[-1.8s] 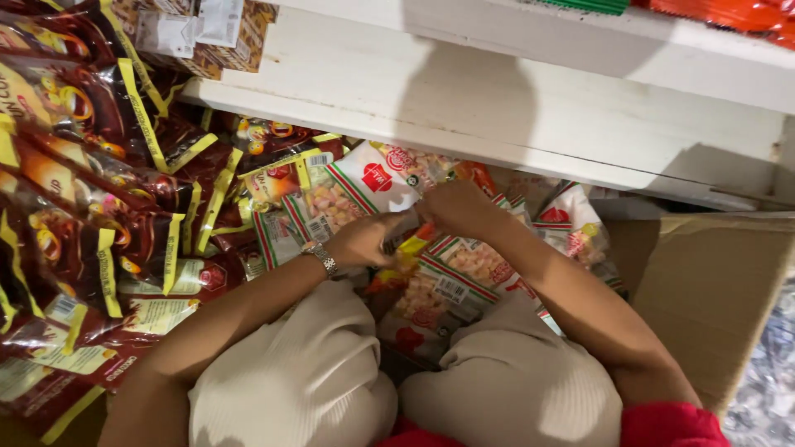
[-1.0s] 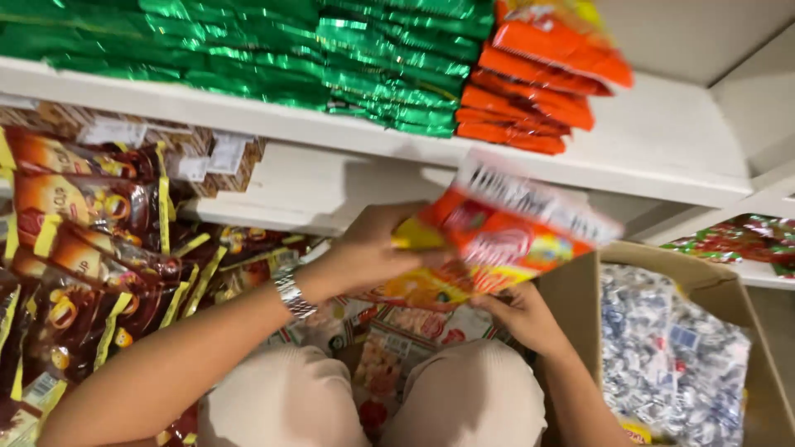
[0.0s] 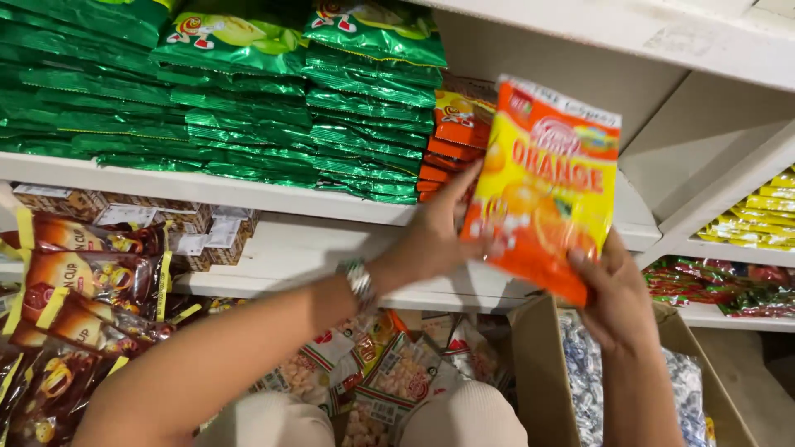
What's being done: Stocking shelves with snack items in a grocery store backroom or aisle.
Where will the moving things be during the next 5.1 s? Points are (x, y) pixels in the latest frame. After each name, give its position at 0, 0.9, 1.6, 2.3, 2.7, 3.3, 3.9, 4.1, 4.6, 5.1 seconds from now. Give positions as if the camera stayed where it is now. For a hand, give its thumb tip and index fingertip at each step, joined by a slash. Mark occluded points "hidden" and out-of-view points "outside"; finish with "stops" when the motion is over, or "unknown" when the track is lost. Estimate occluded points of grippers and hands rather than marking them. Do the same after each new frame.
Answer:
orange candy bag: (544, 189) (496, 106) (518, 91) stops
orange candy bag: (376, 338) (376, 338) (375, 336) (390, 350) (396, 360) (424, 318) (485, 310) (470, 317) (531, 254) (552, 133)
left hand: (504, 252)/(483, 159) (458, 119)/(454, 122) (369, 318)/(360, 319) (354, 350)/(359, 343) (344, 359)/(341, 346) (371, 338)/(372, 336) (484, 289)/(494, 272) (494, 279)/(499, 255) (509, 297)/(507, 245) (528, 181)/(532, 125)
right hand: (566, 254)/(572, 208) (530, 115)/(524, 115) (389, 316)/(388, 318) (398, 333)/(405, 331) (398, 363)/(416, 363) (479, 322)/(478, 309) (519, 337)/(536, 291) (522, 335)/(518, 319) (549, 313)/(556, 280) (594, 167)/(592, 143)

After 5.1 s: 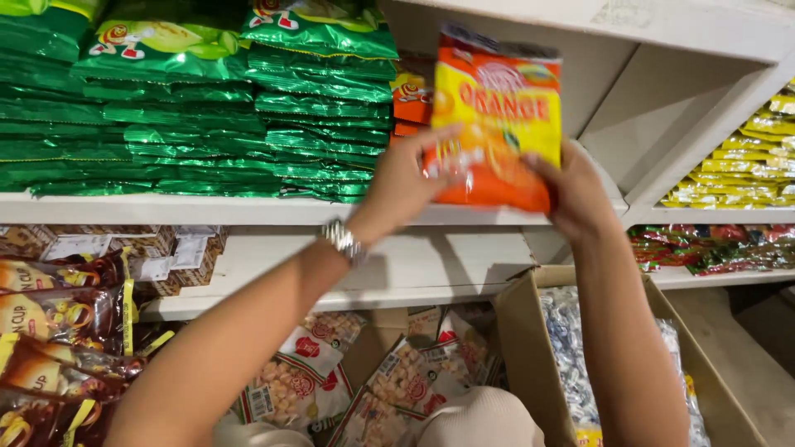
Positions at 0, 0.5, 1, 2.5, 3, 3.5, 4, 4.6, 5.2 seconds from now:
orange candy bag: (494, 122) (454, 88) (441, 79) hidden hidden hidden hidden hidden hidden
left hand: (465, 179)/(462, 123) (421, 110)/(420, 96) (402, 102)/(406, 87) (253, 319)/(252, 307) outside outside outside outside outside
right hand: (528, 158)/(525, 133) (494, 94)/(489, 79) (490, 85)/(479, 68) (394, 304)/(377, 288) (385, 296)/(365, 287) (396, 279)/(379, 267) (391, 268)/(374, 255) (400, 307)/(378, 290) (391, 318)/(369, 306)

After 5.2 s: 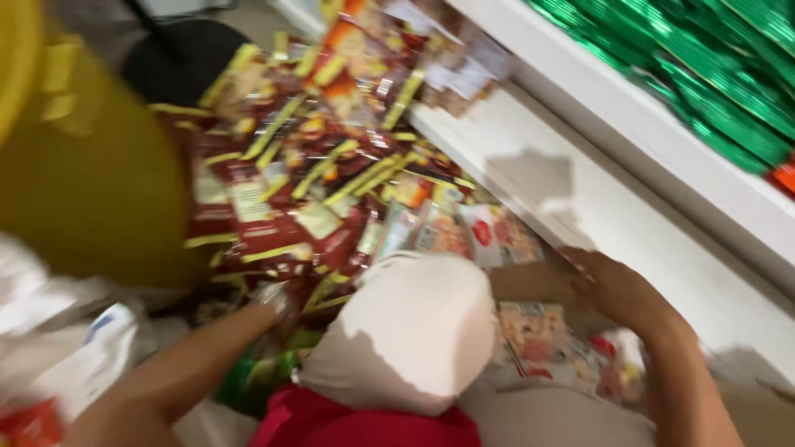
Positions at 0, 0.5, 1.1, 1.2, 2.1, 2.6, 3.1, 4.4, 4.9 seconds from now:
green guava candy bag: (261, 372) (485, 131) (522, 135) (503, 118) outside outside outside outside outside
left hand: (333, 271)/(337, 266) (414, 180)/(411, 172) (466, 204)/(460, 111) (449, 199)/(449, 123) outside outside outside outside outside
right hand: (572, 278)/(559, 252) (500, 265)/(498, 223) (526, 238)/(566, 190) (515, 231)/(553, 180) outside outside outside (662, 10)/outside (677, 31)/outside

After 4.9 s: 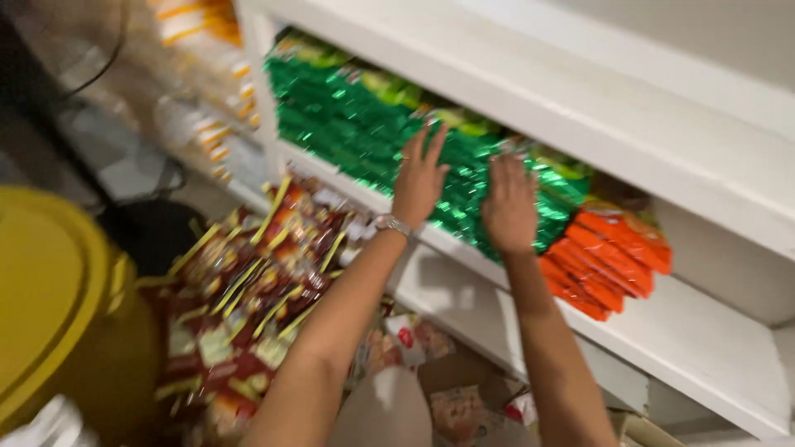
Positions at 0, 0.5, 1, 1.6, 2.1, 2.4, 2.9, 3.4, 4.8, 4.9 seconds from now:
orange candy bag: hidden outside outside outside (394, 397) (508, 414) (591, 422) (665, 357) (624, 213) (626, 217)
left hand: (444, 170)/(445, 129) outside/(214, 429) outside outside (379, 362)/(380, 342) (461, 401)/(455, 369) outside/(552, 398) (612, 381)/(604, 319) (577, 227)/(579, 221) (577, 224)/(578, 217)
right hand: (489, 200)/(493, 161) (267, 343)/(250, 336) outside outside/(163, 437) (405, 420)/(400, 405) (511, 441)/(513, 416) outside (652, 410)/(662, 395) (616, 228)/(635, 208) (607, 227)/(617, 208)

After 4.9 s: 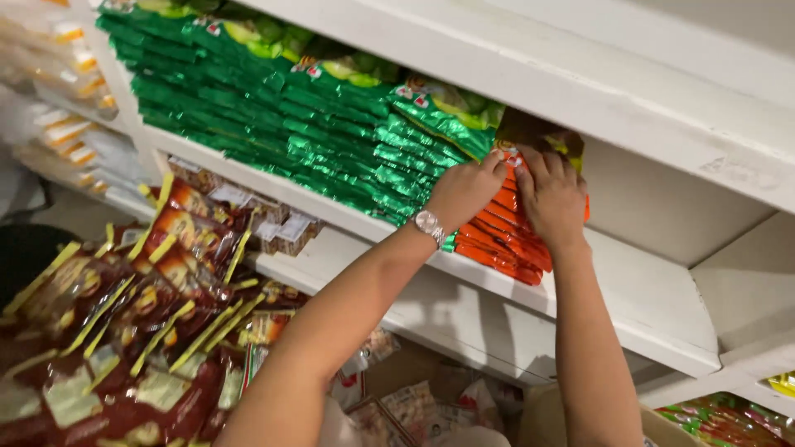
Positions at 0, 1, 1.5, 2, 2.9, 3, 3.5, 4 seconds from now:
orange candy bag: (537, 155) hidden hidden hidden (613, 162) (613, 162) (613, 162) hidden
orange candy bag: hidden hidden hidden hidden (464, 228) (494, 250) (611, 238) (614, 156)
left hand: (491, 173)/(491, 165) outside unknown
right hand: (520, 169)/(526, 146) (411, 272)/(404, 262) (410, 312)/(396, 293) (407, 324)/(391, 307) (496, 315)/(499, 278) (523, 329)/(528, 297) (611, 317)/(639, 276) (639, 184)/(651, 164)

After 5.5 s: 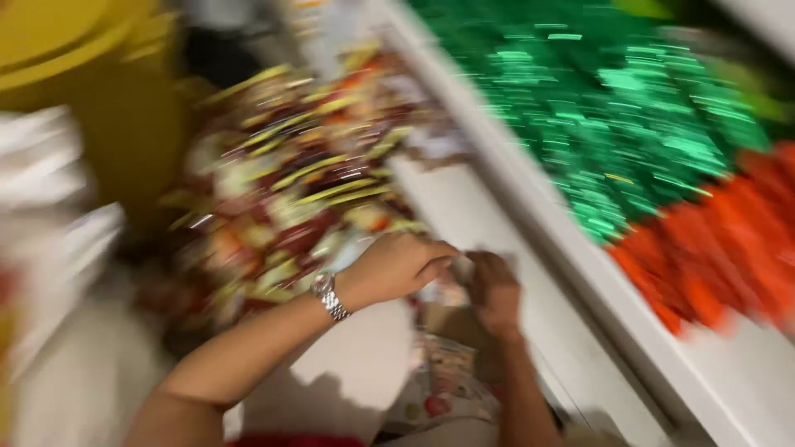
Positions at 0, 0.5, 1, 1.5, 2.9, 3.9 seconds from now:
orange candy bag: hidden outside outside (296, 305) outside outside
left hand: (441, 266)/(454, 252) outside outside (298, 308)/(264, 270) outside (773, 211)/outside
right hand: (476, 274)/(473, 256) (454, 287)/(450, 274) (453, 287)/(449, 274) (406, 357)/(451, 297) outside outside

